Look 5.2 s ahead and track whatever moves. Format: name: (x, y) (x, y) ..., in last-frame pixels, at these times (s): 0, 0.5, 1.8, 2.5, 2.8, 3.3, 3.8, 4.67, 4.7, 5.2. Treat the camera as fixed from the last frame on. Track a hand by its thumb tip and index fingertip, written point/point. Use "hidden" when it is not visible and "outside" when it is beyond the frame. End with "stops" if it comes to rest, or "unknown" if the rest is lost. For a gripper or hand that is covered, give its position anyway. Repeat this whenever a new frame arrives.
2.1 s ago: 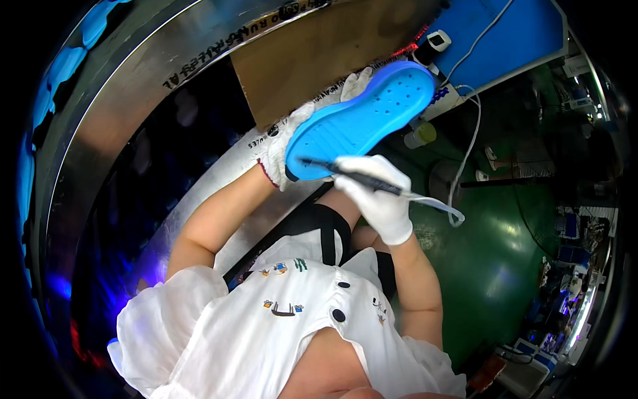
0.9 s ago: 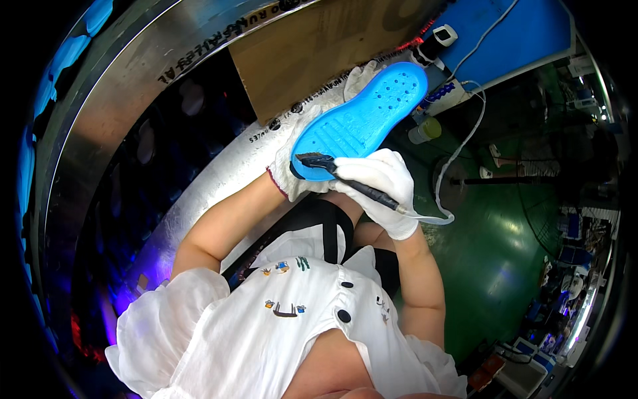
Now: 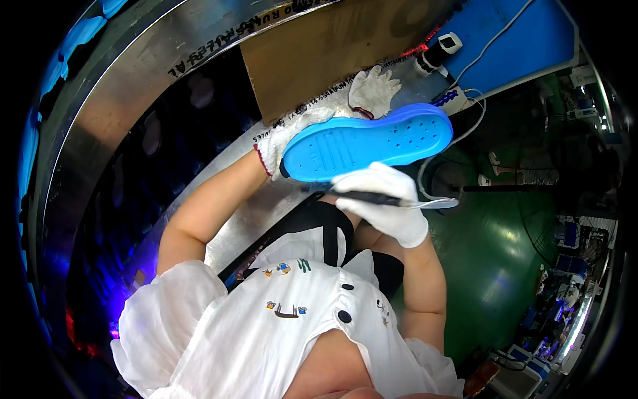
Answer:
black glue brush with tube: (365, 197) (350, 209) (413, 193) (405, 171) (411, 160) (371, 153) (337, 166) (329, 184) (337, 178) (332, 187)
blue shoe sole: (367, 144) (361, 148) (340, 91) hidden hidden hidden hidden hidden hidden hidden
blue shoe sole: hidden hidden hidden hidden (238, 32) (309, 147) (318, 134) (332, 129) stops
left hand: (334, 113)/(360, 122) (341, 108)/(354, 127) (283, 64)/(326, 69) outside (269, 167)/(268, 159) (258, 153)/(285, 151) (284, 145)/(320, 141) (279, 148)/(331, 148) (280, 147)/(332, 148) (276, 143)/(329, 139)
right hand: (343, 200)/(343, 186) (349, 207)/(346, 194) (393, 197)/(405, 179) (399, 175)/(401, 162) (404, 159)/(408, 148) (367, 149)/(368, 146) (323, 157)/(328, 151) (321, 181)/(326, 169) (328, 174)/(334, 164) (326, 184)/(332, 173)

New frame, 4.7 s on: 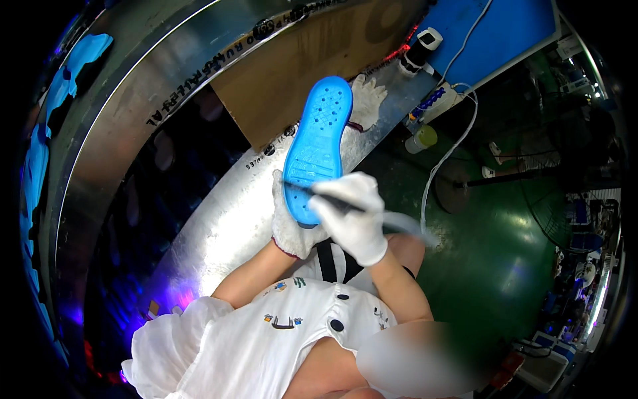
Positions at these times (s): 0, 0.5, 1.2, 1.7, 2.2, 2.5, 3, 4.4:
black glue brush with tube: (327, 199) (323, 209) (331, 220) (332, 223) (342, 216) (349, 223) (351, 227) (388, 214)
blue shoe sole: (318, 149) (320, 147) (328, 146) (332, 148) (340, 157) (348, 168) (353, 175) (344, 155)
left hand: (270, 173)/(322, 167) (266, 170)/(318, 158) (271, 157)/(331, 156) (273, 153)/(328, 155) (294, 159)/(329, 157) (290, 155)/(333, 151) (300, 145)/(319, 157) (283, 124)/(309, 144)
right hand: (318, 196)/(322, 186) (317, 207)/(321, 195) (322, 219)/(325, 208) (320, 227)/(322, 213) (331, 225)/(328, 212) (338, 235)/(331, 220) (338, 233)/(333, 218) (381, 220)/(376, 204)

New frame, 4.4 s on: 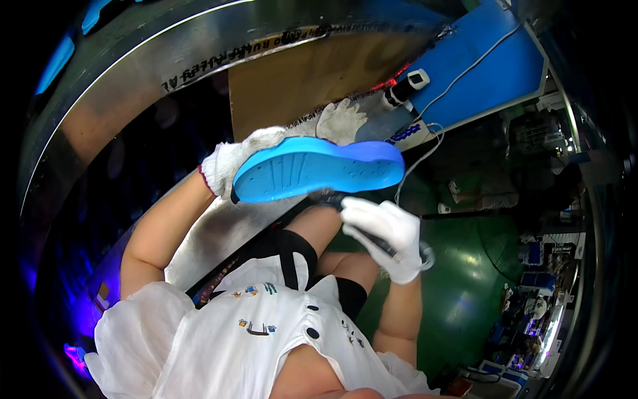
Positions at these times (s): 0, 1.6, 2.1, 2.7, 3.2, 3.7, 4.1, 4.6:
black glue brush with tube: (359, 223) (356, 194) (341, 186) (342, 177) (343, 188) (326, 199) (312, 200) (316, 200)
blue shoe sole: (319, 170) outside outside outside hidden hidden hidden hidden
blue shoe sole: hidden outside outside (263, 184) (279, 165) (299, 161) (306, 163) (302, 158)
left hand: (281, 126)/(296, 151) (337, 0)/outside outside (241, 217)/(240, 210) (254, 169)/(283, 178) (257, 173)/(302, 173) stops
right hand: (351, 229)/(350, 213) (352, 197)/(352, 185) (339, 189)/(339, 178) (340, 176)/(341, 169) (336, 184)/(333, 183) (312, 196)/(318, 190) (311, 193)/(317, 185) (305, 200)/(313, 191)

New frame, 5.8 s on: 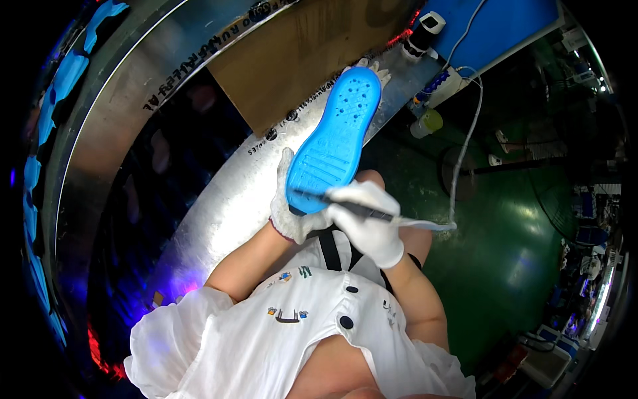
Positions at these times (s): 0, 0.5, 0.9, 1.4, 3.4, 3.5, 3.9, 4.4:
black glue brush with tube: (344, 204) (342, 208) (352, 214) (340, 222) (390, 191) (376, 190) (370, 191) (399, 154)
blue shoe sole: (336, 140) (350, 140) (352, 150) (361, 156) hidden hidden hidden hidden
left hand: (278, 149)/(337, 151) (288, 142)/(345, 152) (290, 137)/(344, 149) (306, 131)/(329, 136) unknown
right hand: (330, 211)/(333, 198) (333, 212)/(333, 198) (346, 219)/(342, 208) (332, 226)/(328, 211) (371, 205)/(376, 180) (363, 202)/(366, 178) (359, 200)/(362, 180) (392, 155)/(393, 144)

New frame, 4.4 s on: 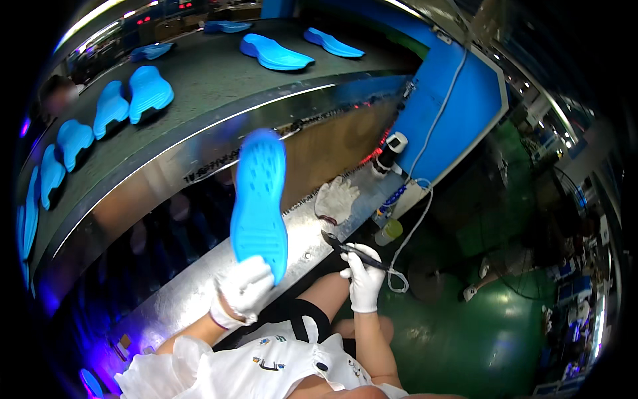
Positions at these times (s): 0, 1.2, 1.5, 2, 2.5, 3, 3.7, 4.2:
black glue brush with tube: (357, 253) (307, 255) (301, 254) (298, 256) (298, 259) (343, 261) (320, 269) (315, 279)
blue shoe sole: (260, 207) (268, 251) (267, 251) (266, 252) (271, 250) (305, 236) (321, 244) (317, 243)
left hand: (264, 284)/(266, 280) (255, 256)/(274, 259) (256, 256)/(274, 259) (254, 258)/(271, 261) (257, 259)/(274, 261) (283, 243)/(306, 244) (280, 258)/(318, 257) (271, 255)/(311, 251)
right hand: (351, 254)/(353, 246) (296, 256)/(300, 249) (292, 256)/(294, 250) (289, 258)/(290, 252) (288, 261)/(289, 256) (335, 259)/(333, 257) (318, 260)/(322, 252) (312, 273)/(317, 265)

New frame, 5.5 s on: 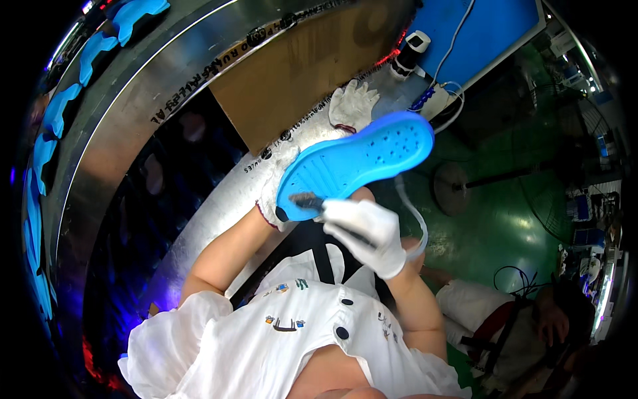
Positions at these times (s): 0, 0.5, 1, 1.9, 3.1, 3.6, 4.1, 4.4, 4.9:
black glue brush with tube: (334, 217) (349, 214) (364, 217) (373, 236) (345, 184) (337, 180) (373, 164) (366, 166) (355, 167)
blue shoe sole: (355, 165) (359, 182) (353, 174) (299, 84) hidden hidden hidden hidden hidden
blue shoe sole: hidden hidden hidden hidden hidden hidden (230, 5) (303, 183) (302, 173)
left hand: (286, 143)/(330, 150) (318, 142)/(345, 163) (324, 142)/(337, 156) (217, 64)/(305, 74) (314, 33)/(315, 14) (353, 153)/(355, 138) (369, 172)/(369, 165) (377, 181)/(376, 182) (379, 176)/(381, 191)
right hand: (336, 225)/(334, 211) (339, 229)/(337, 213) (356, 230)/(354, 215) (364, 244)/(367, 229) (328, 191)/(330, 180) (324, 187)/(327, 173) (363, 165)/(366, 158) (353, 164)/(357, 156) (340, 168)/(342, 164)

